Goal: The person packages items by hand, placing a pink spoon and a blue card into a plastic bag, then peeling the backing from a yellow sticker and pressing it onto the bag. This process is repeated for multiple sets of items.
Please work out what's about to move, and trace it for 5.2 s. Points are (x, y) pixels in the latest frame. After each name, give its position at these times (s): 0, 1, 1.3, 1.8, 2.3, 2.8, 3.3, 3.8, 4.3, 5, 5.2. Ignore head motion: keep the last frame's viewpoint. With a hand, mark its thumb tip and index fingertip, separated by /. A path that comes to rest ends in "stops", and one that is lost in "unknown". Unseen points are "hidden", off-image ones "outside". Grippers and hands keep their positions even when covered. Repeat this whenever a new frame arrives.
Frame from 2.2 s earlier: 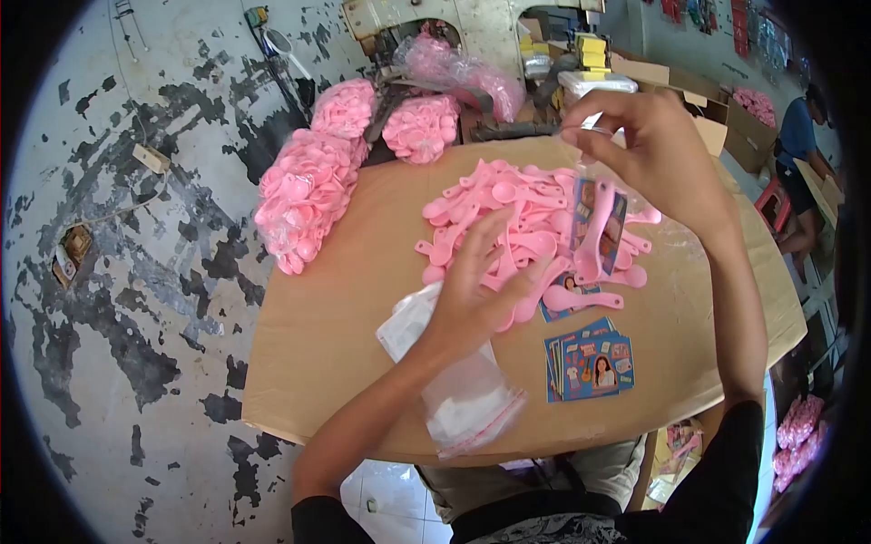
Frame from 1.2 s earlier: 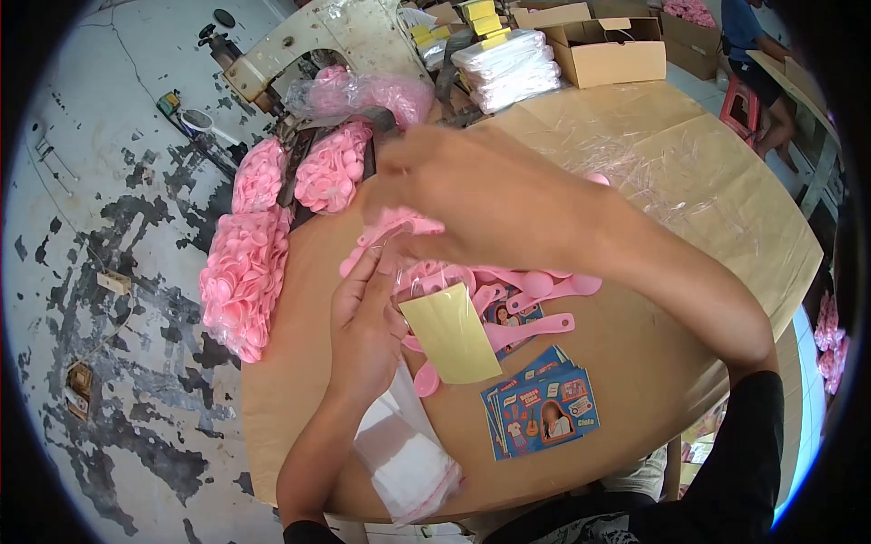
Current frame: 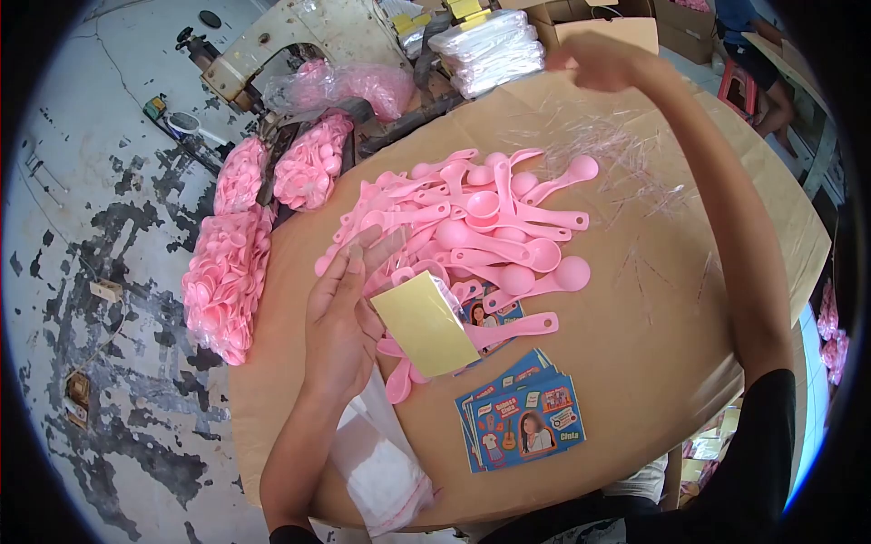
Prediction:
clear bag with pink spoon and card: (421, 313) (390, 283) (389, 287) (393, 280) (609, 319) hidden hidden hidden hidden hidden hidden
clear plastic bag: hidden hidden hidden hidden hidden (353, 459) (345, 460) (261, 410) (274, 341) (292, 352) (315, 360)
blue card with yellow back: hidden hidden hidden hidden hidden (519, 433) (519, 433) (519, 433) (494, 385) (452, 297) (444, 323)
left hand: (354, 255)/(371, 226) (349, 251)/(364, 221) (347, 261)/(369, 242) (362, 273)/(353, 271) (267, 304)/(264, 259) (312, 452)/(316, 440) (328, 488)/(333, 473) (274, 420)/(317, 373) (282, 336)/(300, 300) (314, 342)/(330, 309) (339, 350)/(348, 318)
right hand: (574, 78)/(553, 68) (385, 231)/(372, 231) (403, 226)/(384, 237) (417, 193)/(400, 208) (638, 309)/(618, 264) (424, 474)/(441, 458) (360, 453)/(382, 443) (322, 457)/(355, 448) (506, 396)/(516, 366) (459, 315)/(463, 315) (449, 339)/(450, 332)

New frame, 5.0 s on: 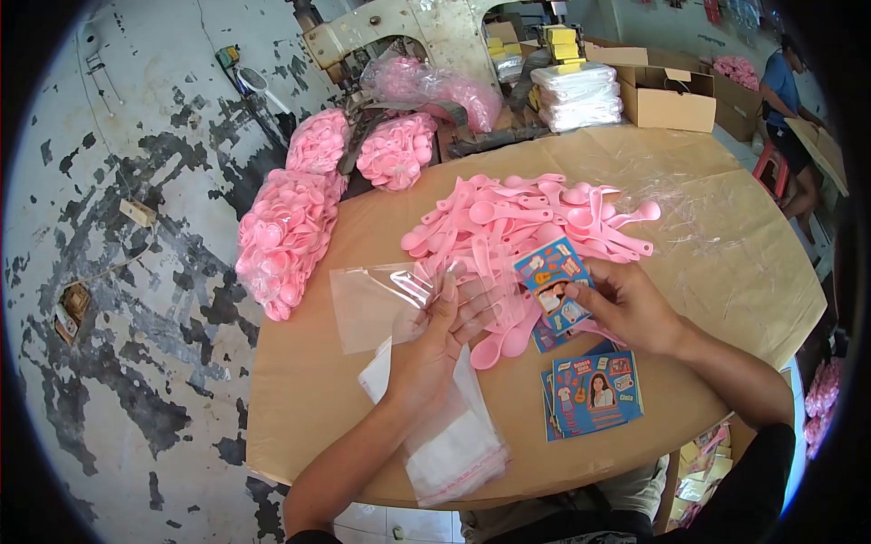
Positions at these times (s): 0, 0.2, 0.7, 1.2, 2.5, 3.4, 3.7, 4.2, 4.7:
clear plastic bag: (415, 299) (438, 311) (421, 311) (458, 311) (542, 385) (454, 305) (466, 309) (563, 289) (575, 340)
blue card with yellow back: (555, 283) (548, 301) (547, 310) (545, 330) (506, 387) (405, 310) (412, 311) (515, 290) (572, 366)
pink plastic spoon: hidden hidden hidden hidden (611, 294) (608, 293) (584, 297) (605, 297) (580, 354)
left hand: (455, 289)/(461, 267) (477, 301)/(477, 278) (466, 297)/(463, 282) (509, 323)/(510, 302) (569, 411)/(562, 314) (441, 303)/(414, 262) (443, 313)/(421, 266) (496, 337)/(468, 276) (544, 391)/(521, 298)
right hand: (572, 293)/(569, 295) (567, 308)/(562, 306) (562, 316)/(550, 311) (563, 338)/(555, 334) (558, 370)/(547, 358) (611, 302)/(607, 290) (618, 288)/(610, 290) (650, 288)/(653, 274) (544, 271)/(574, 277)

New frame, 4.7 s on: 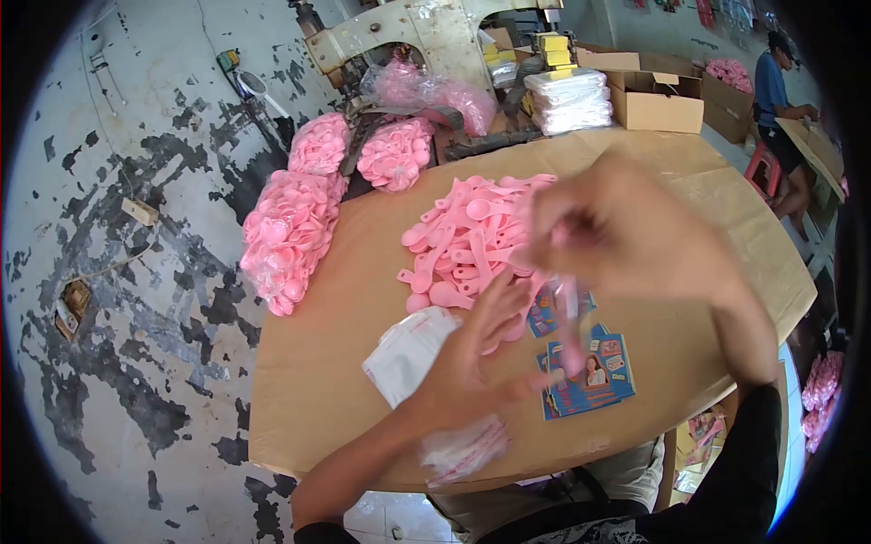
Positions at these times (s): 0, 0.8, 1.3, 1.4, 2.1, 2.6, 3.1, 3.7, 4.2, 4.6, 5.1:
clear plastic bag: (565, 306) (492, 328) (505, 339) (509, 346) (508, 353) (490, 323) (497, 310) (483, 311) (487, 313) (483, 314) (494, 310)
blue card with yellow back: (563, 333) (491, 358) (512, 362) (513, 370) (510, 379) (500, 346) (503, 330) (491, 332) (490, 322) (487, 325) (497, 319)
pink plastic spoon: (569, 316) (493, 334) (521, 323) (524, 330) (522, 337) (500, 310) (503, 291) (482, 284) (480, 274) (479, 279) (485, 275)
left hand: (540, 363)/(515, 279) (460, 299)/(479, 267) (464, 296)/(473, 260) (471, 299)/(473, 259) (485, 311)/(481, 261) (447, 276)/(456, 246) (464, 279)/(485, 270) (444, 269)/(457, 252) (449, 278)/(462, 264) (436, 289)/(459, 280) (472, 310)/(449, 295)
right hand: (535, 245)/(560, 251) (502, 279)/(479, 249) (492, 269)/(478, 251) (495, 270)/(483, 247) (500, 271)/(493, 259) (603, 129)/(586, 140) (549, 191)/(546, 194) (487, 278)/(474, 264) (502, 264)/(473, 257) (513, 267)/(501, 278) (519, 268)/(493, 253)

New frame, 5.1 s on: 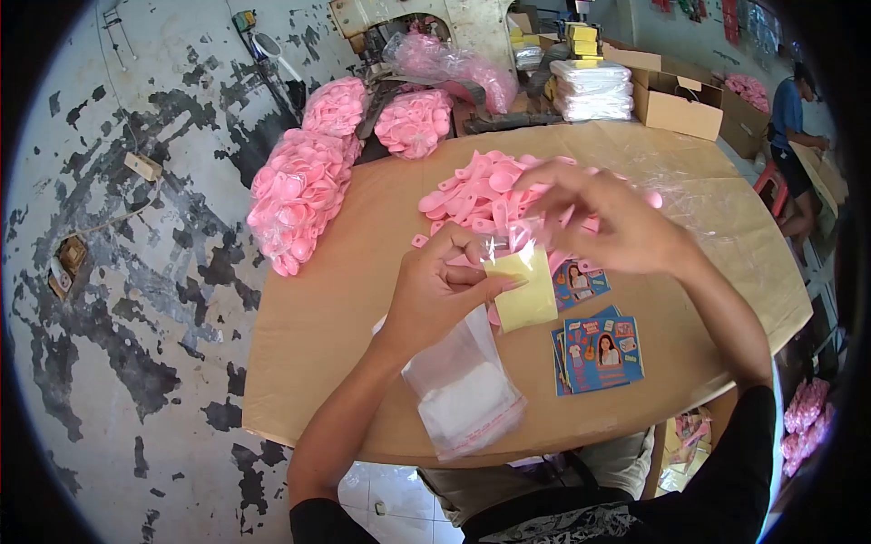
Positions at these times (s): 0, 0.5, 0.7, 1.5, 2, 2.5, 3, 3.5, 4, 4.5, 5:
clear plastic bag: (520, 279) (735, 424) hidden hidden hidden hidden hidden hidden hidden hidden hidden
blue card with yellow back: (523, 288) (736, 425) hidden hidden hidden hidden hidden hidden hidden hidden hidden
clear plastic bag: hidden (446, 371) (446, 371) (457, 304) (427, 240) (426, 256) (462, 288) (485, 279) (536, 329) (462, 268) (475, 268)
blue card with yellow back: (603, 352) (603, 352) (603, 352) (603, 352) (606, 352) (553, 285) (545, 320) (502, 292) (490, 326) (419, 270) (428, 273)
pink plastic spoon: hidden hidden hidden hidden hidden hidden hidden hidden (641, 256) (617, 266) (568, 258)
left hand: (501, 276)/(480, 259) (440, 251)/(440, 242) (439, 313)/(438, 305) (505, 305)/(507, 295) (473, 254)/(480, 240) (484, 262)/(485, 243) (520, 287)/(521, 263) (516, 285)/(520, 263) (553, 343)/(536, 260) (467, 262)/(453, 223) (479, 278)/(459, 223)
right hand: (554, 237)/(531, 219) (743, 319)/(733, 290) (540, 368)/(547, 343) (530, 292)/(530, 293) (608, 341)/(605, 324) (560, 278)/(543, 273) (557, 313)/(546, 304) (547, 314)/(530, 311) (545, 325)/(553, 330) (611, 226)/(605, 213) (601, 257)/(591, 267)

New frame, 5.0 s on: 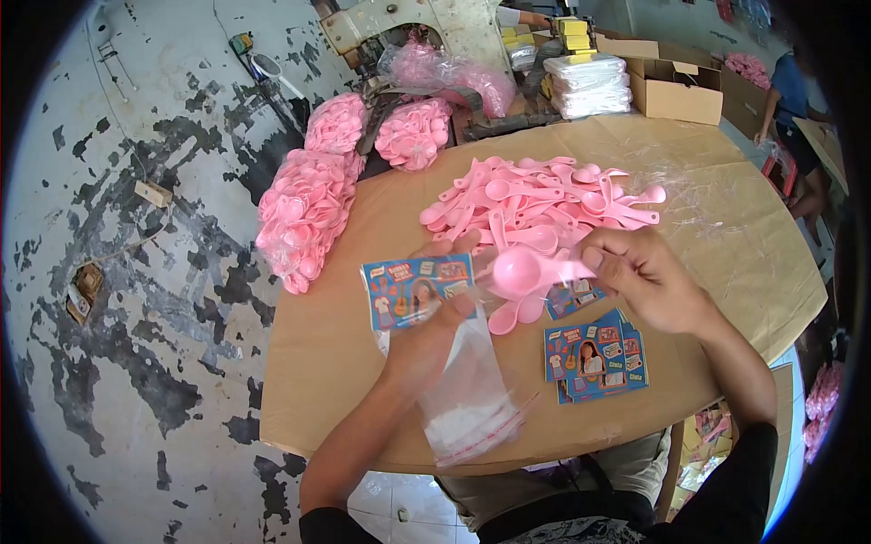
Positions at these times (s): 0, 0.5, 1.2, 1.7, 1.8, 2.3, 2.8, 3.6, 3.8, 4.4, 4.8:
clear plastic bag: (463, 283) (560, 208) (544, 321) (518, 294) (521, 303) (530, 326) (534, 338) (521, 288) (525, 301) stops
blue card with yellow back: (419, 290) (509, 220) (556, 348) (527, 322) (527, 328) (535, 351) (536, 360) (537, 307) (537, 315) (529, 312) (527, 308)
pink plastic spoon: (547, 271) (587, 214) (534, 301) (525, 269) (524, 272) (543, 299) (547, 308) (543, 262) (542, 270) (526, 265) (525, 258)
left hand: (465, 293)/(445, 240) (445, 279)/(435, 216) (554, 320)/(567, 259) (526, 273)/(540, 249) (517, 270)/(533, 254) (506, 270)/(518, 253) (518, 285)/(524, 261) (504, 248)/(518, 236) (496, 239)/(516, 228) (499, 253)/(516, 234) (489, 259)/(507, 259)
right hand: (588, 265)/(581, 274) (629, 195)/(632, 201) (567, 222)/(544, 181) (541, 224)/(531, 193) (543, 220)/(533, 193) (536, 258)/(526, 236) (541, 247)/(545, 232) (626, 146)/(608, 133) (543, 275)/(526, 252) (545, 257)/(525, 245) (566, 249)/(537, 246)

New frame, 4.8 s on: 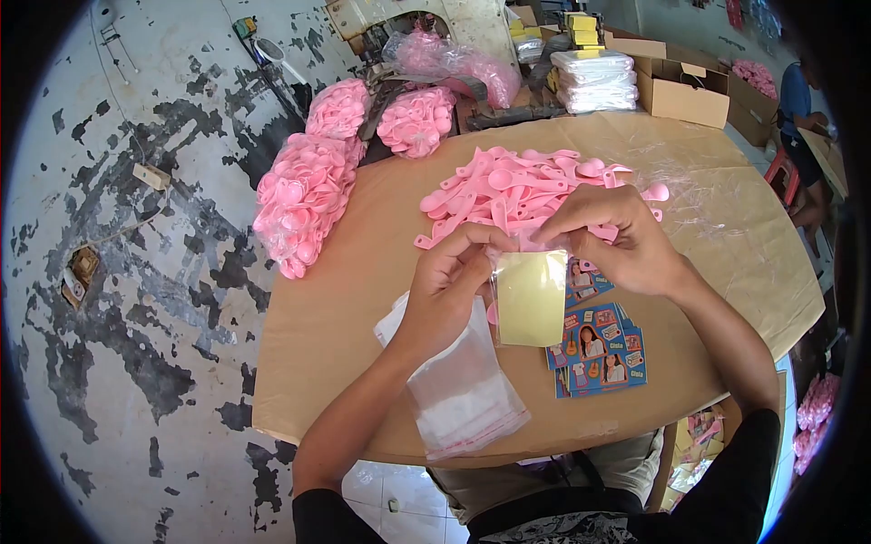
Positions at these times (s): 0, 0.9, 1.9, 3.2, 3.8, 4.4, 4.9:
clear plastic bag: hidden hidden (461, 364) (514, 277) (519, 290) (500, 310) (560, 335)
clear plastic bag: hidden hidden hidden hidden (461, 367) (359, 297) (371, 263)
left hand: (493, 247)/(511, 248) (521, 274)/(496, 261) (420, 346)/(419, 279) (449, 333)/(432, 316) (449, 372)/(461, 356) (306, 298)/(346, 274) (356, 243)/(372, 216)
right hand: (571, 240)/(542, 236) (584, 218)/(559, 201) (820, 363)/(822, 351) (523, 253)/(506, 250) (527, 261)/(513, 261) (516, 272)/(505, 282) (613, 344)/(602, 309)

